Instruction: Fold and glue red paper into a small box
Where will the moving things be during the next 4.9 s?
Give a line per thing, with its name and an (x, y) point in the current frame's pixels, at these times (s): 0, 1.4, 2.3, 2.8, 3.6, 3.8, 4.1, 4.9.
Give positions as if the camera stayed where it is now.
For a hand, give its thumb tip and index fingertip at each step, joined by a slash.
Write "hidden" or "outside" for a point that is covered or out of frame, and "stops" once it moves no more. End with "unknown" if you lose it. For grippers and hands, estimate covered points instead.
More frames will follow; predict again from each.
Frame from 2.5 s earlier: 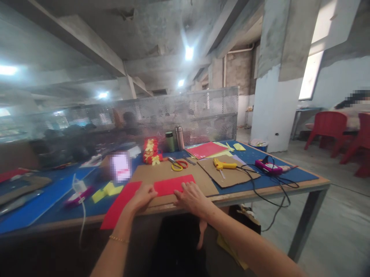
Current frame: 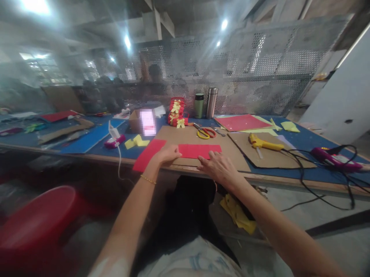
left hand: (180, 155)/(176, 156) (182, 162)/(188, 157) (184, 163)/(186, 157) (183, 163)/(185, 159) (187, 163)/(193, 156) (187, 163)/(192, 157) (189, 164)/(200, 156) (188, 162)/(200, 156)
right hand: (200, 166)/(202, 161) (200, 167)/(203, 160) (201, 167)/(202, 161) (200, 167)/(202, 162) (200, 167)/(204, 161) (201, 166)/(206, 162) (200, 166)/(206, 162) (222, 166)/(230, 170)

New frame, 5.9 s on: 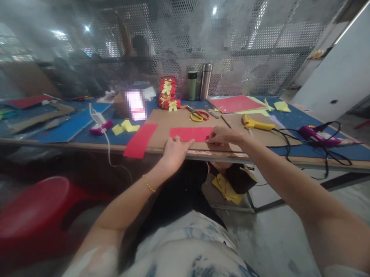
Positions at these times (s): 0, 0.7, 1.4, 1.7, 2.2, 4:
left hand: (180, 147)/(192, 140) (180, 148)/(192, 140) (179, 141)/(175, 142) (187, 140)/(177, 141) (192, 143)/(180, 143) (167, 136)/(167, 137)
right hand: (206, 143)/(214, 145) (224, 140)/(227, 141) (197, 140)/(198, 142) stops

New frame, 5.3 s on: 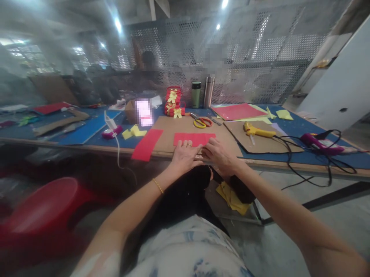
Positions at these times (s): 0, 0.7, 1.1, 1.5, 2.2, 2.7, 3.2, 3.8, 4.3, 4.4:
left hand: (203, 163)/(199, 145) (190, 161)/(178, 145) (196, 153)/(187, 141) (206, 154)/(203, 149) (208, 157)/(203, 147) (209, 157)/(203, 147) (209, 156)/(204, 146) (209, 157)/(204, 147) (219, 158)/(205, 147) (219, 158)/(205, 146)

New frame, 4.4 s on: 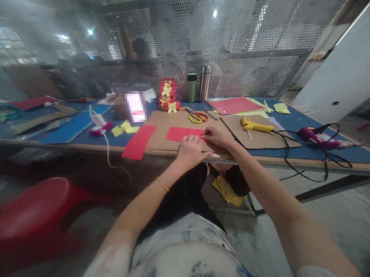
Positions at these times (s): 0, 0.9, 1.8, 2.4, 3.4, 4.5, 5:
left hand: (215, 155)/(201, 143) (213, 156)/(203, 141) (212, 154)/(203, 143) (212, 155)/(203, 143) (199, 142)/(199, 143) (199, 139)/(201, 141) (200, 149)/(199, 148)
right hand: (202, 137)/(203, 138) (203, 140)/(208, 139) (210, 139)/(217, 138) (210, 137)/(216, 140) (206, 139)/(209, 141) stops

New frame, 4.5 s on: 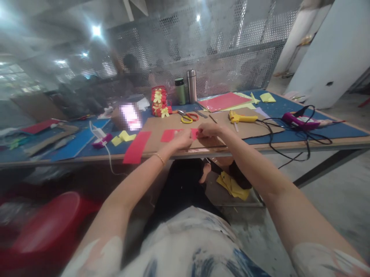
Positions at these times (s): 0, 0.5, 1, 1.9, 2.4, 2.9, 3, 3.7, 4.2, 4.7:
left hand: (191, 139)/(193, 140) (192, 148)/(192, 147) (201, 152)/(191, 145) (201, 154)/(193, 144) (201, 154)/(193, 143) (204, 155)/(194, 143) (203, 155)/(194, 143) (201, 155)/(194, 144) (173, 149)/(169, 144) (177, 156)/(177, 151)
right hand: (197, 137)/(201, 139) (197, 138)/(201, 137) (195, 142)/(195, 143) (195, 141)/(194, 141) (197, 142)/(193, 140) (202, 133)/(202, 135) (201, 135)/(202, 136) (195, 141)/(195, 143) (191, 147)/(195, 146) (185, 155)/(181, 149)

